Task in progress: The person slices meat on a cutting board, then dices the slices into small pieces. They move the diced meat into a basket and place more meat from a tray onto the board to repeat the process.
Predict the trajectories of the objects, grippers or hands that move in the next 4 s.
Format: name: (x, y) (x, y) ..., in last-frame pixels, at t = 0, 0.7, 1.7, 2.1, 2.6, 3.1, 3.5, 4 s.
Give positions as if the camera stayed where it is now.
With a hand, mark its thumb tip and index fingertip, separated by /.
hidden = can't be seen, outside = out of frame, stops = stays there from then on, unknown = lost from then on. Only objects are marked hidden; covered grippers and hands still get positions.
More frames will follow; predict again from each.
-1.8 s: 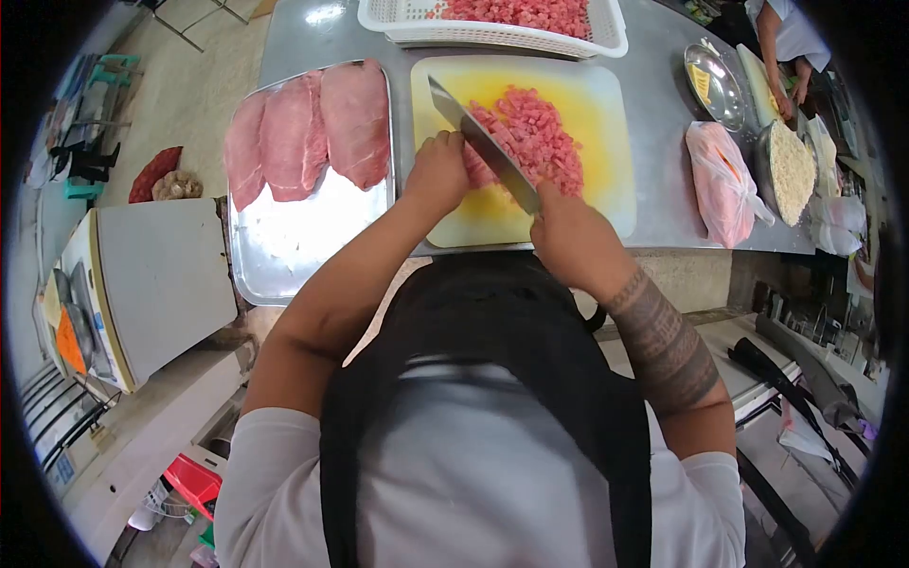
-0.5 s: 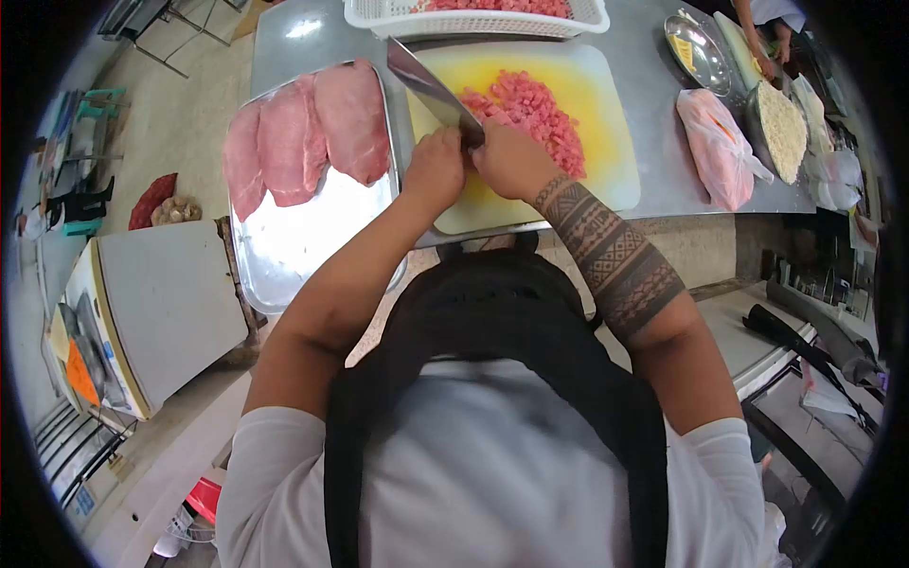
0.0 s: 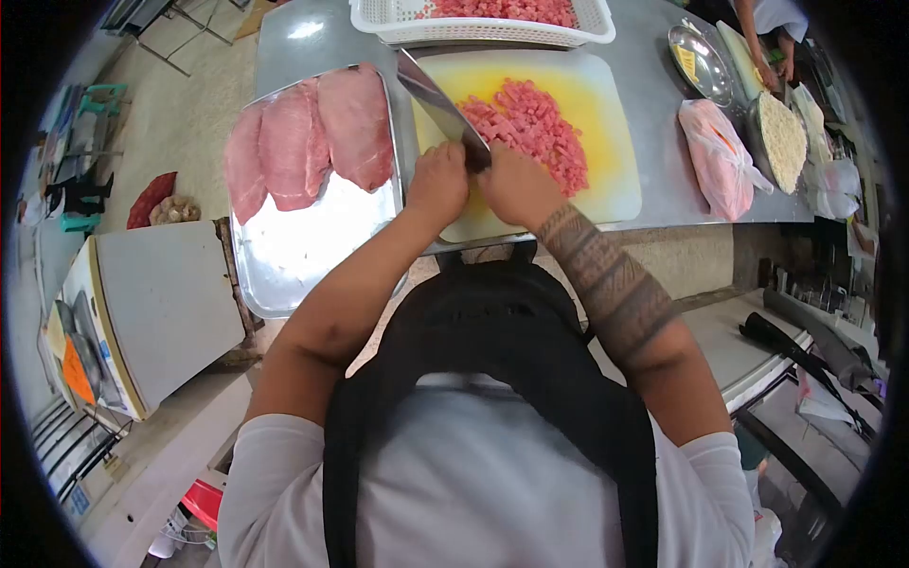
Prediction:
steel cleaver with wooden handle: (446, 112) (489, 144) (464, 136) (448, 100) (526, 121) (618, 179) (550, 112) (639, 162)
large pile of diced meat: (534, 131) (534, 131) (534, 131) (534, 131) (534, 131) (534, 131) (541, 162) (524, 145)
left hand: (460, 166)/(458, 157) (451, 148)/(451, 138) (445, 135)/(441, 136) (457, 155)/(453, 153) (528, 179)/(544, 142) (501, 138)/(472, 89) (542, 117)/(518, 86) (502, 31)/(475, 16)
right hand: (489, 177)/(498, 164) (540, 219)/(547, 207) (508, 207)/(517, 195) (485, 162)/(498, 150) (582, 190)/(596, 178) (669, 240)/(672, 221) (593, 177)/(590, 160) (654, 210)/(648, 219)

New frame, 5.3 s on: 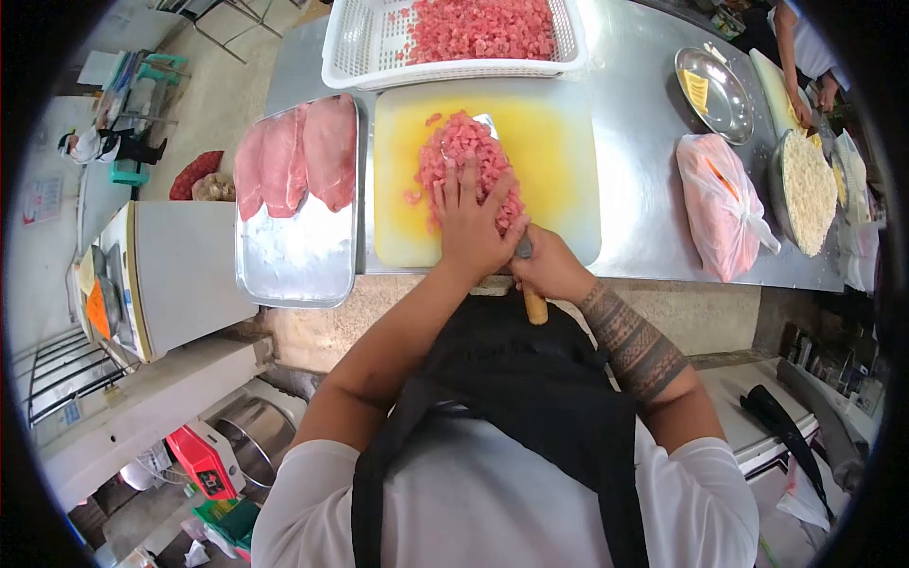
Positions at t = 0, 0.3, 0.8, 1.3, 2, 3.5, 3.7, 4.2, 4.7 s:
steel cleaver with wooden handle: (504, 192) (525, 128) (592, 249) (521, 185) (436, 172) (529, 177) (449, 174) (345, 179) (353, 179)
large pile of diced meat: (466, 163) (488, 78) (476, 13) hidden hidden hidden hidden hidden hidden
small pile of diced meat: hidden (424, 161) (424, 161) (432, 193) (408, 173) hidden hidden hidden hidden
left hand: (525, 217)/(511, 172) (542, 136)/(528, 82) (459, 97)/(457, 72) (470, 183)/(490, 135) (453, 202)/(430, 148) (313, 243)/(288, 232) (247, 212)/(239, 213) (244, 155)/(242, 166) (248, 140)/(258, 156)
right hand: (513, 260)/(511, 246) (519, 189)/(520, 176) (576, 314)/(583, 304) (520, 247)/(531, 238) (414, 249)/(428, 245) (557, 239)/(557, 226) (486, 230)/(489, 217) (359, 230)/(375, 212) (365, 234)/(379, 218)

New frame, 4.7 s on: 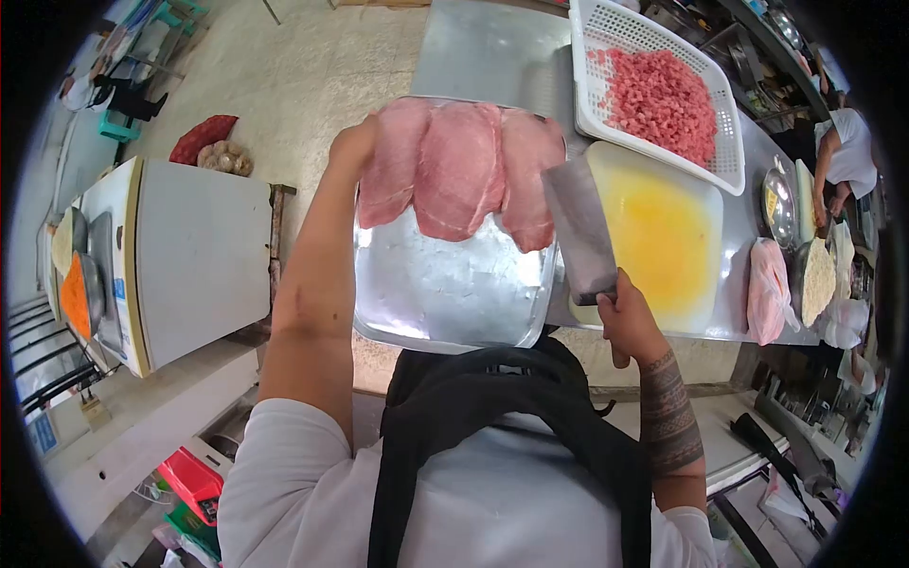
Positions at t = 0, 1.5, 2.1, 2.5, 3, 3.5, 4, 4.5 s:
steel cleaver with wooden handle: (582, 233) (592, 242) (679, 278) (676, 286) (672, 271) (656, 213) (647, 216) (643, 229)
slab of raw pink meat: (392, 160) (373, 182) (635, 277) (649, 279) (653, 282) (650, 251) (649, 258) (652, 270)
left hand: (370, 114)/(364, 138) (370, 160)/(352, 155) (636, 262)/(617, 235) (623, 269)/(619, 219) (638, 271)/(648, 221) (628, 254)/(634, 199) (628, 268)/(636, 211) (628, 271)/(633, 213)
right hand: (601, 298)/(607, 282) (601, 309)/(607, 290) (664, 354)/(683, 322) (673, 360)/(681, 344) (685, 352)/(690, 340) (669, 281)/(673, 267) (659, 288)/(661, 280) (658, 309)/(660, 293)

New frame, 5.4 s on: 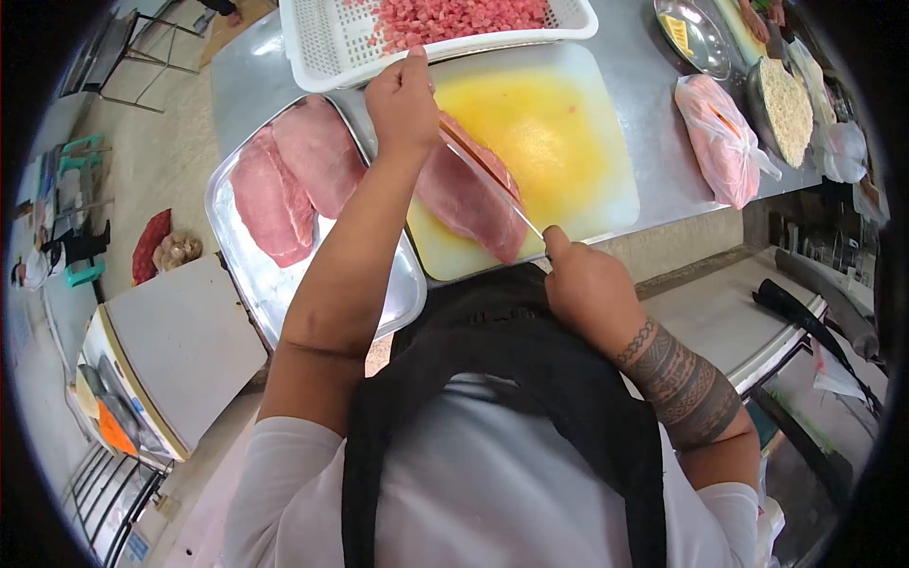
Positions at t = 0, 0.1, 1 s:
left hand: (416, 56)/(433, 85) (410, 59)/(422, 90) (467, 97)/(453, 91)
right hand: (560, 267)/(559, 254) (556, 265)/(555, 254) (536, 247)/(536, 231)

